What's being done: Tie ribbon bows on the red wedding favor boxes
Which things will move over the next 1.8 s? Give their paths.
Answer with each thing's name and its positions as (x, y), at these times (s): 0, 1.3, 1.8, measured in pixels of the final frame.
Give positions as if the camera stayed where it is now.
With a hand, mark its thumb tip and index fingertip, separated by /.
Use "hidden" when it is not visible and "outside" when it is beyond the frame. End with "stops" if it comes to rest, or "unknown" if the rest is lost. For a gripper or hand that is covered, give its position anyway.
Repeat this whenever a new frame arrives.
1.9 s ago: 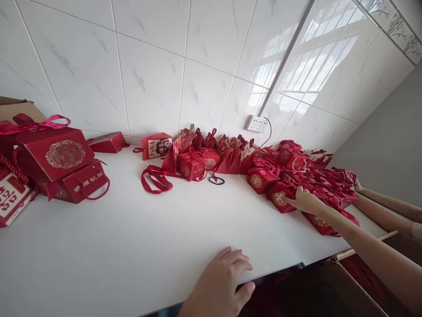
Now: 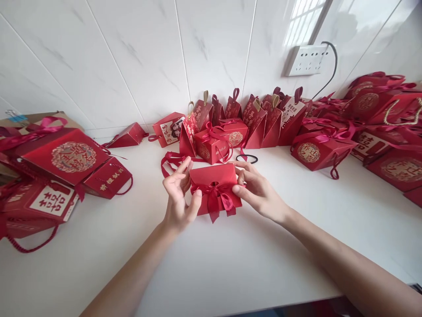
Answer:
left hand: (199, 188)/(189, 179) (198, 180)/(195, 189) (206, 191)/(199, 200)
right hand: (232, 188)/(242, 192) (222, 214)/(229, 158) (223, 202)/(231, 157)

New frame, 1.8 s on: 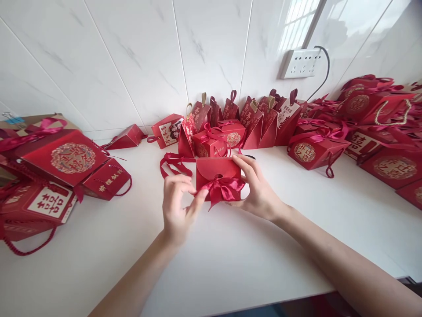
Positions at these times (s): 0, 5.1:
red favor box with gold emblem and red bow: (218, 180) (258, 185)
left hand: (206, 189)/(198, 198) (243, 194)/(237, 174)
right hand: (222, 200)/(229, 155) outside

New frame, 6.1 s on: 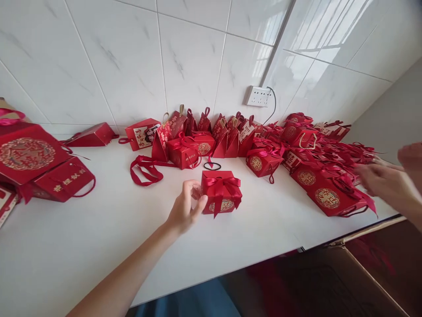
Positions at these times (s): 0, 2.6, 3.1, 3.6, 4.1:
red favor box with gold emblem and red bow: (220, 192) hidden hidden (211, 198) (215, 213)

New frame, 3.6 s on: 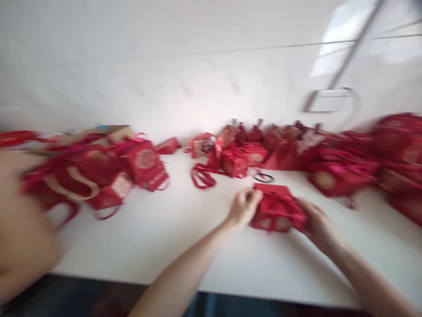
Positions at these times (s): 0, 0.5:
red favor box with gold emblem and red bow: (275, 209) (282, 225)
left hand: (261, 188)/(260, 192) (264, 204)/(251, 215)
right hand: (198, 170)/(199, 163) (289, 259)/(289, 198)

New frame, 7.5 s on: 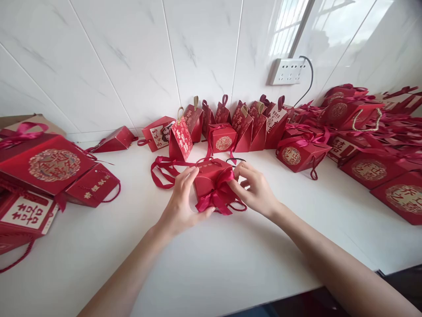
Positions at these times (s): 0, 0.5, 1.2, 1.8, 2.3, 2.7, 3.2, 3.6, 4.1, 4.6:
red favor box with pink bow and cord handle: (214, 184) (208, 183) (204, 183) (209, 189) (210, 185) (209, 185) stops
left hand: (211, 204)/(199, 168) (206, 199)/(191, 161) (200, 200)/(185, 161) (206, 204)/(196, 169) (204, 203)/(193, 162) (190, 184)/(183, 194) (187, 178)/(182, 188) (195, 187)/(189, 195) (186, 183)/(188, 193) (189, 189)/(184, 190)
right hand: (228, 179)/(233, 185) (219, 189)/(229, 188) (217, 201)/(230, 197) (229, 173)/(239, 191) (227, 175)/(234, 188) (226, 177)/(230, 189) (227, 175)/(231, 186) (227, 175)/(232, 186) (225, 177)/(232, 189) (225, 178)/(231, 189)

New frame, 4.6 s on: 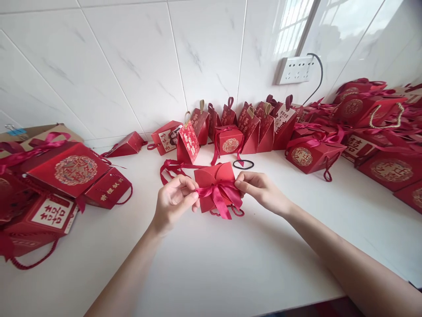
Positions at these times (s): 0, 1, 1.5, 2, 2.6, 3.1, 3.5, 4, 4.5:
red favor box with pink bow and cord handle: (216, 188) (217, 193) (203, 190) (214, 192) (214, 190) (214, 190) (215, 189) (217, 196) (215, 195)
left hand: (199, 192)/(194, 193) (201, 192)/(201, 202) (203, 197)/(214, 192) (197, 183)/(196, 191) (192, 184)/(196, 191) (197, 182)/(191, 186) (198, 184)/(187, 200) (199, 184)/(190, 199) (205, 186)/(202, 171)

